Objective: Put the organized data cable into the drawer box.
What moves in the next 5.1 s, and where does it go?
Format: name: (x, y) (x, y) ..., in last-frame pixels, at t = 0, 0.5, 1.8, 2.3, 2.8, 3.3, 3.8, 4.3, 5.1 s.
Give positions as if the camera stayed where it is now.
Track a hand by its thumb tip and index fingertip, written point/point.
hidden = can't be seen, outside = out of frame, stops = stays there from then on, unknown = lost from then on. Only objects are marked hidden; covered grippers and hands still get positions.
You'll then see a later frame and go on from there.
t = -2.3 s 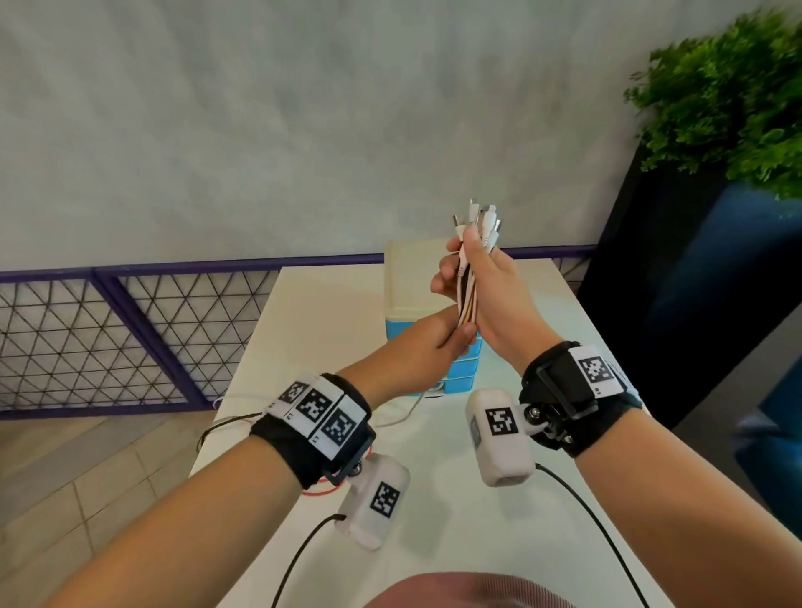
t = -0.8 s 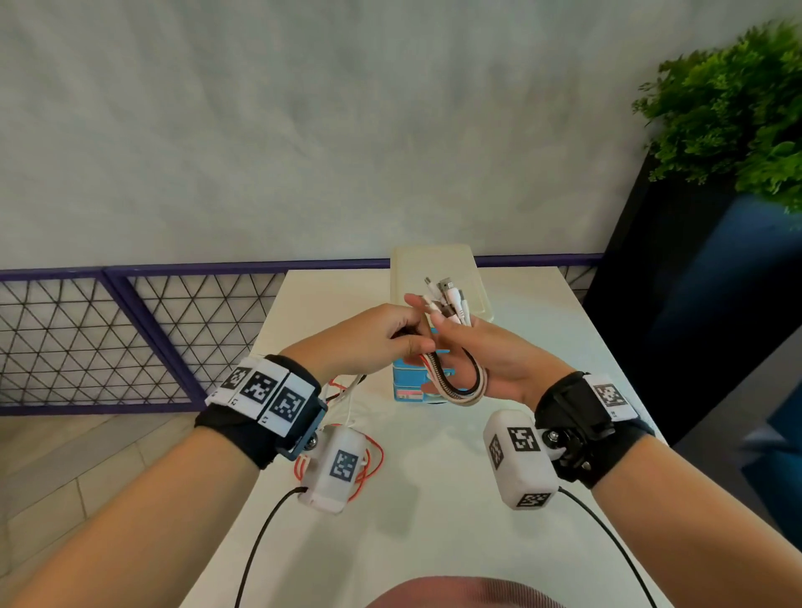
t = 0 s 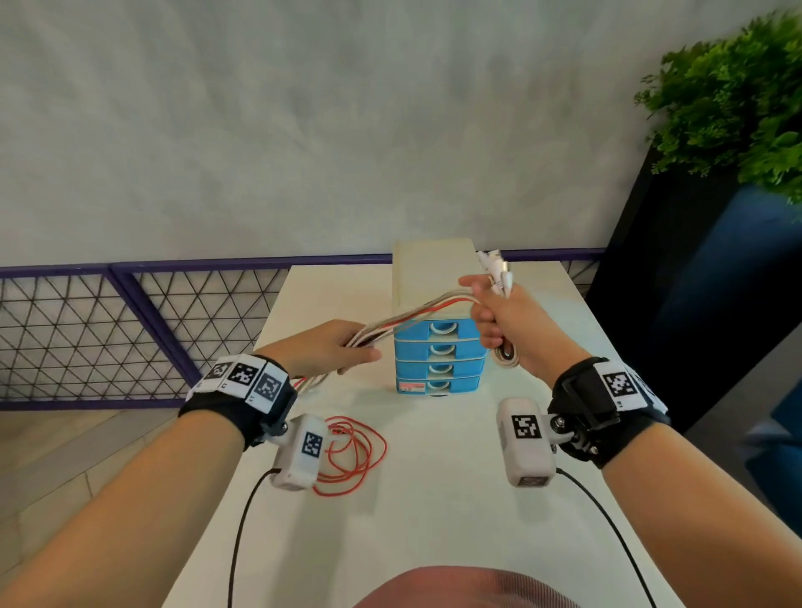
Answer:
bundle of white, red and black data cables: (482, 307) (498, 275) (547, 271) (541, 272) (483, 271) (479, 304) (466, 310) (477, 308) (475, 303)
left hand: (381, 350)/(366, 357) (347, 373)/(341, 368) (259, 340)/(262, 338) (276, 367)/(265, 374) (403, 335)/(409, 339) (358, 283)/(363, 292) (376, 300)/(389, 331) (389, 269)/(396, 275) (382, 295)/(354, 282)
right hand: (474, 283)/(461, 284) (507, 247)/(496, 253) (578, 258)/(565, 253) (567, 253)/(554, 252) (479, 237)/(468, 251) (474, 277)/(457, 283) (456, 312)/(465, 323) (465, 293)/(460, 305) (477, 268)/(460, 275)

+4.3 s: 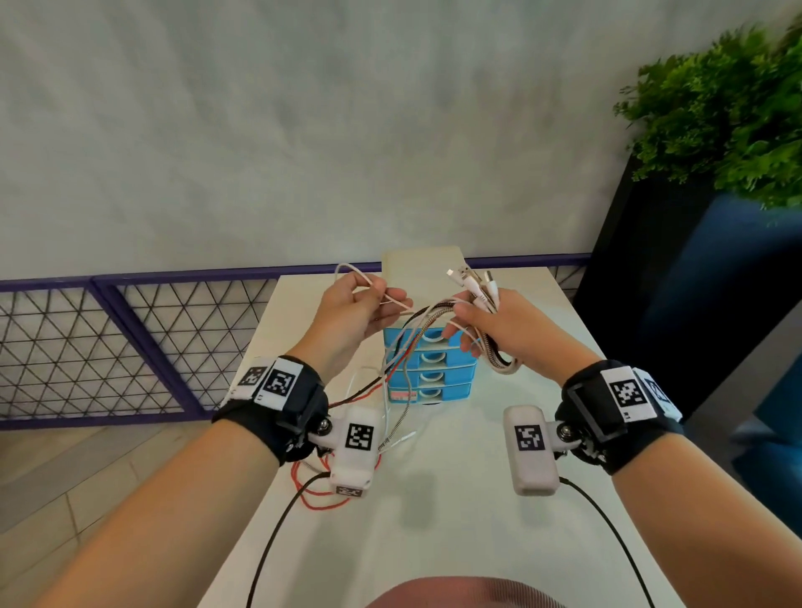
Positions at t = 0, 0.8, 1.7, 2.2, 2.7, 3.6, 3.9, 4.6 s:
bundle of white, red and black data cables: (466, 316) (465, 311) (463, 308) (463, 290) (471, 288) (444, 333) (443, 344) (452, 337)
left hand: (378, 279)/(386, 285) (371, 305)/(343, 292) (398, 397)/(382, 404) (364, 370)/(355, 388) (286, 406)/(309, 392) (432, 329)/(418, 308) (433, 344)/(432, 329) (405, 321)/(391, 366)
right hand: (454, 302)/(450, 314) (465, 277)/(449, 284) (455, 280)/(438, 285) (464, 263)/(444, 273) (481, 265)/(461, 270) (432, 315)/(431, 267) (429, 323)/(413, 326) (438, 328)/(446, 347)

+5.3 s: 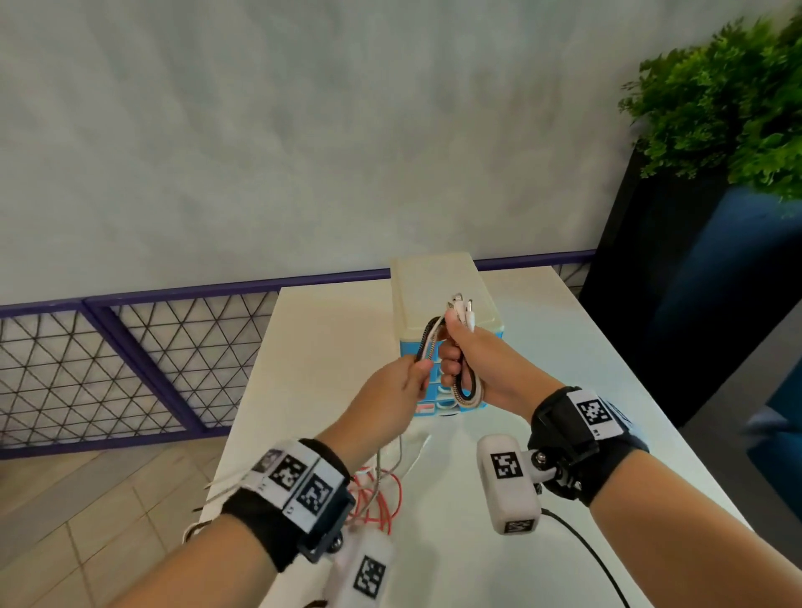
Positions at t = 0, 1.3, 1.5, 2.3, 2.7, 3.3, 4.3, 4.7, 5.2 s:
bundle of white, red and black data cables: (454, 353) (465, 374) (490, 371) (467, 372) (499, 376) (468, 402) (462, 418) (469, 389) (465, 382)
left hand: (428, 358)/(429, 387) (441, 438)/(438, 454) (411, 416)/(402, 456) (478, 412)/(479, 438) (432, 389)/(434, 440) (435, 393)/(432, 405) (421, 388)/(414, 420) (411, 383)/(409, 415) (470, 394)/(458, 397)
right hand: (444, 308)/(443, 344) (476, 298)/(467, 324) (514, 297)/(503, 315) (446, 315)/(440, 326) (483, 314)/(477, 325) (436, 366)/(425, 393) (430, 419)/(420, 424) (443, 370)/(440, 380) (450, 344)/(432, 376)

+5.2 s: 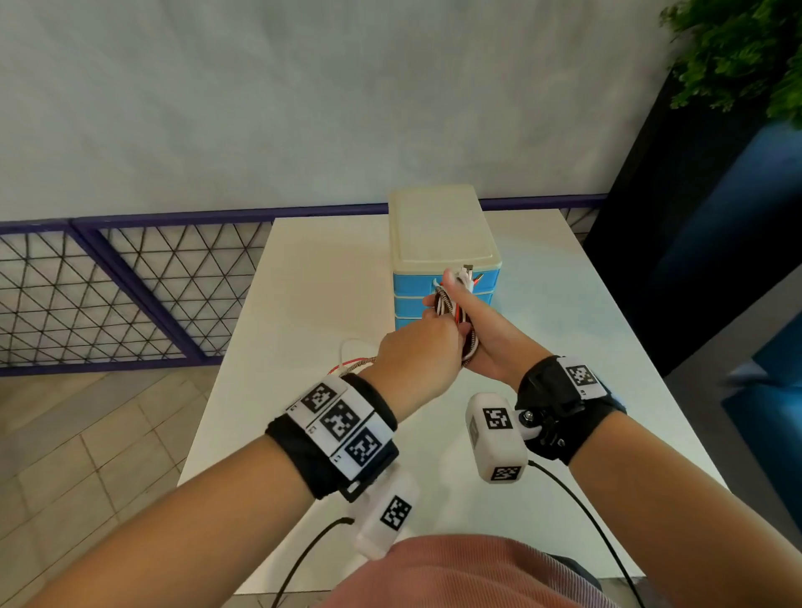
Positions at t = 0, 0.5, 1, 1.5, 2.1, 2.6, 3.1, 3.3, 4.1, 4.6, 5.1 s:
bundle of white, red and black data cables: (456, 313) (460, 307) (467, 301) (490, 303) (501, 305) (474, 323) (448, 340) (443, 342) (463, 326) (460, 339) (494, 307)
left hand: (460, 326)/(448, 329) (461, 336)/(440, 361) (453, 366)/(456, 375) (402, 333)/(402, 361) (411, 329)/(411, 368) (415, 321)/(398, 330) (424, 307)/(415, 316) (411, 304)/(410, 319) (407, 324)/(390, 346) (395, 284)/(391, 317) (368, 345)/(362, 377)
right hand: (443, 273)/(423, 306) (433, 281)/(434, 298) (471, 239)/(474, 265) (507, 241)/(509, 258) (516, 241)/(518, 258) (446, 289)/(445, 302) (422, 304)/(395, 311) (418, 303)/(394, 320) (425, 309)/(422, 309) (425, 326)/(414, 330) (490, 254)/(487, 263)

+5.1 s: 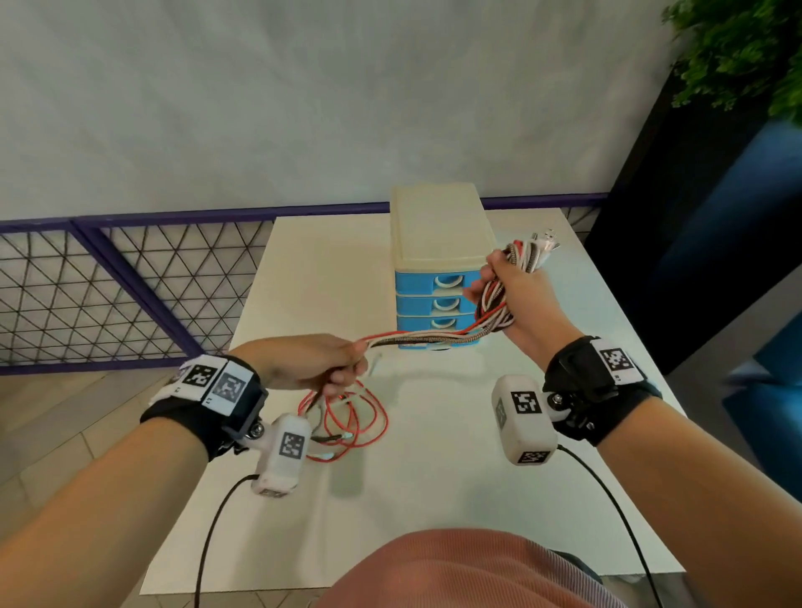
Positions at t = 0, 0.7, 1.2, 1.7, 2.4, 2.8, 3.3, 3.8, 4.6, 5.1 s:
bundle of white, red and black data cables: (496, 305) (484, 279) (498, 295) (461, 323) (471, 324) (465, 333) (470, 322) (453, 326) (472, 311) (471, 311)
left hand: (370, 343)/(364, 374) (467, 325)/(455, 352) (427, 344)/(412, 375) (424, 304)/(413, 313) (413, 292)/(400, 340) (408, 307)/(399, 334) (409, 329)/(404, 351) (447, 296)/(445, 299) (467, 353)/(454, 377) (483, 365)/(464, 379)
right hand: (492, 253)/(489, 261) (473, 244)/(475, 254) (489, 247)/(492, 246) (431, 296)/(416, 313) (434, 304)/(421, 303) (429, 318)/(427, 325) (439, 311)/(441, 317) (437, 270)/(406, 305) (455, 271)/(448, 282) (454, 255)/(466, 277)

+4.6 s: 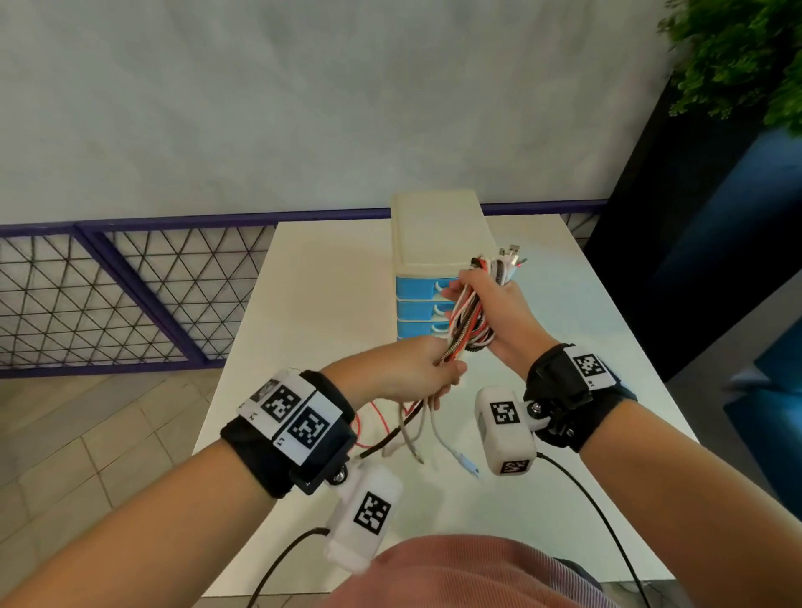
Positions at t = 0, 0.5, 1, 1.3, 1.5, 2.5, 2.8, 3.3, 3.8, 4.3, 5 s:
bundle of white, red and black data cables: (471, 316) (470, 315) (497, 313) (486, 327) (464, 344) (467, 362) (465, 348) (460, 331) (479, 314) (487, 318) (497, 327)
left hand: (466, 358)/(454, 381) (482, 370)/(463, 383) (401, 337)/(422, 379) (406, 348)/(402, 366) (420, 339)/(423, 345) (388, 293)/(398, 339) (396, 326)/(397, 339) (450, 327)/(448, 321) (436, 320)/(435, 345) (426, 365)/(429, 371) (401, 302)/(404, 317)
right hand: (455, 276)/(448, 287) (453, 260)/(466, 282) (491, 257)/(506, 271) (459, 297)/(466, 304) (426, 325)/(423, 326) (431, 357)/(414, 343) (437, 338)/(434, 335) (436, 274)/(420, 289) (467, 300)/(470, 296) (458, 305)/(455, 307) (474, 315)/(477, 313)

